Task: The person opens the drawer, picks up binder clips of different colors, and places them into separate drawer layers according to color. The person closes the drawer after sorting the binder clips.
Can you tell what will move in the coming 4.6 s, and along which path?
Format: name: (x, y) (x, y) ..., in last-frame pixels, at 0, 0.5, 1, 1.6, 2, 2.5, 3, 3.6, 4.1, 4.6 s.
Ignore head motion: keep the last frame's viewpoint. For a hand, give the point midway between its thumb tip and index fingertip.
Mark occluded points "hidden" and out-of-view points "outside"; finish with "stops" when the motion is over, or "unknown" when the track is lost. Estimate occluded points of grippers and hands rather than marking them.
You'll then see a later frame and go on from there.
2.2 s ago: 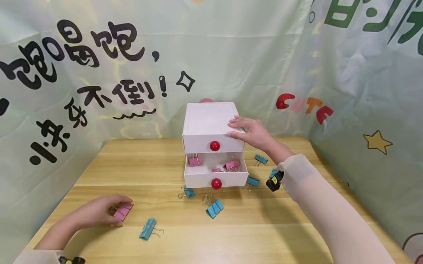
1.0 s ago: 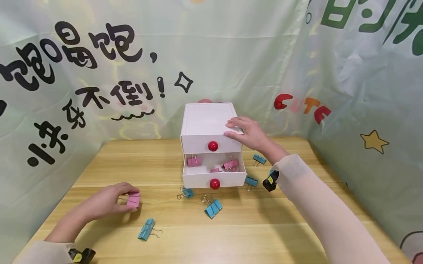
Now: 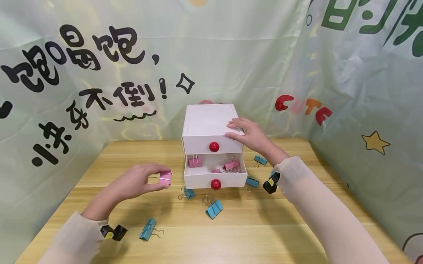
pink binder clip: (165, 178) (181, 168) (197, 163) (207, 170) (204, 170) (204, 170) (204, 170) (204, 170) hidden hidden
left hand: (172, 180) (188, 170) (204, 164) (210, 167) (209, 173) (213, 191) (218, 195) (222, 189) (222, 181) (221, 175)

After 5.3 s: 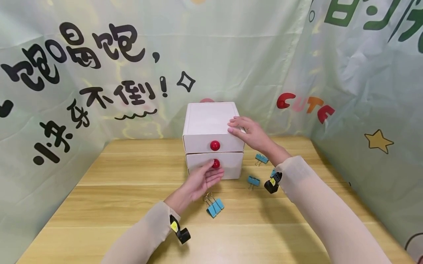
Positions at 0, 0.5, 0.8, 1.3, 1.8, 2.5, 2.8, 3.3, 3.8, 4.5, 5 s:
white bottom drawer with red knob: (218, 174) (218, 174) (218, 174) (218, 174) (215, 174) (215, 177) (216, 180) (215, 184) stops
large blue binder clip: (215, 208) (215, 208) (215, 208) (215, 208) (215, 208) (215, 208) (215, 215) (214, 223) (213, 228) stops
left hand: (219, 163) (218, 162) (215, 170) (217, 176) (220, 175) (221, 181) (223, 188) (222, 196) (221, 206) (220, 225) (217, 229)

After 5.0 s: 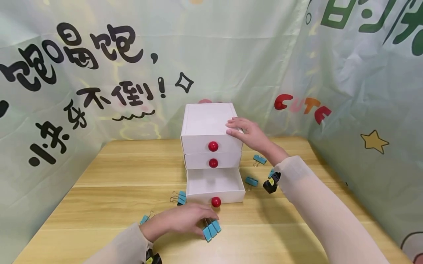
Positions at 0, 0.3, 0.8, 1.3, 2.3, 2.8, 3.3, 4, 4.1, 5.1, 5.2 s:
large blue binder clip: (211, 230) (214, 226) (216, 208) (215, 185) (209, 189) stops
blue binder clip: (182, 198) (182, 198) (182, 198) (182, 198) (182, 198) (182, 198) (182, 198) (182, 197) (182, 197) (181, 187) (182, 184)
left hand: (215, 230) (217, 226) (220, 211) (218, 187) (213, 181) (203, 185) (189, 184) (188, 196) (188, 197) (185, 188) (187, 187)

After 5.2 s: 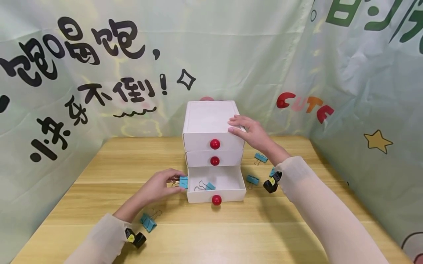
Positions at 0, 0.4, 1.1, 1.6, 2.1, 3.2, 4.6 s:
blue binder clip: (184, 182) (194, 178) (207, 180) (206, 188) stops
blue binder clip: (149, 223) (149, 223) (149, 223) (149, 223) (149, 223) (149, 223) (154, 207)
left hand: (188, 184) (198, 179) (213, 180) (208, 179) (199, 184) (168, 206) (166, 210)

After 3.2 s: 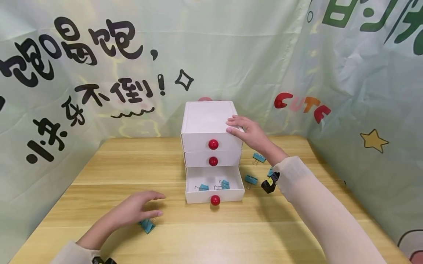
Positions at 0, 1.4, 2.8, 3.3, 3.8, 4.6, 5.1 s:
blue binder clip: (147, 225) (152, 208) (192, 178) (197, 179) (197, 183) stops
left hand: (167, 206) (164, 210) (201, 181) (208, 182) (209, 177) (201, 157) (193, 138)

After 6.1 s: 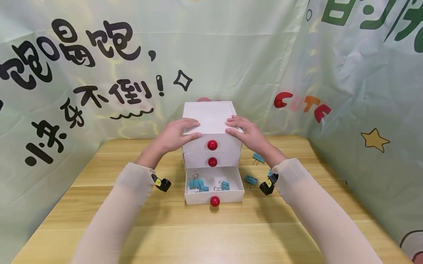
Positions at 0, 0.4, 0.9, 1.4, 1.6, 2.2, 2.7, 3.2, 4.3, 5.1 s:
blue binder clip: (251, 180) (251, 180) (251, 180) (251, 180) (251, 180) (251, 180) (251, 180) (250, 183) (247, 175) (230, 178)
right hand: (229, 127) (229, 126) (232, 126) (245, 132) (249, 142) (254, 172) (254, 179) (254, 183) (252, 176) (234, 179)

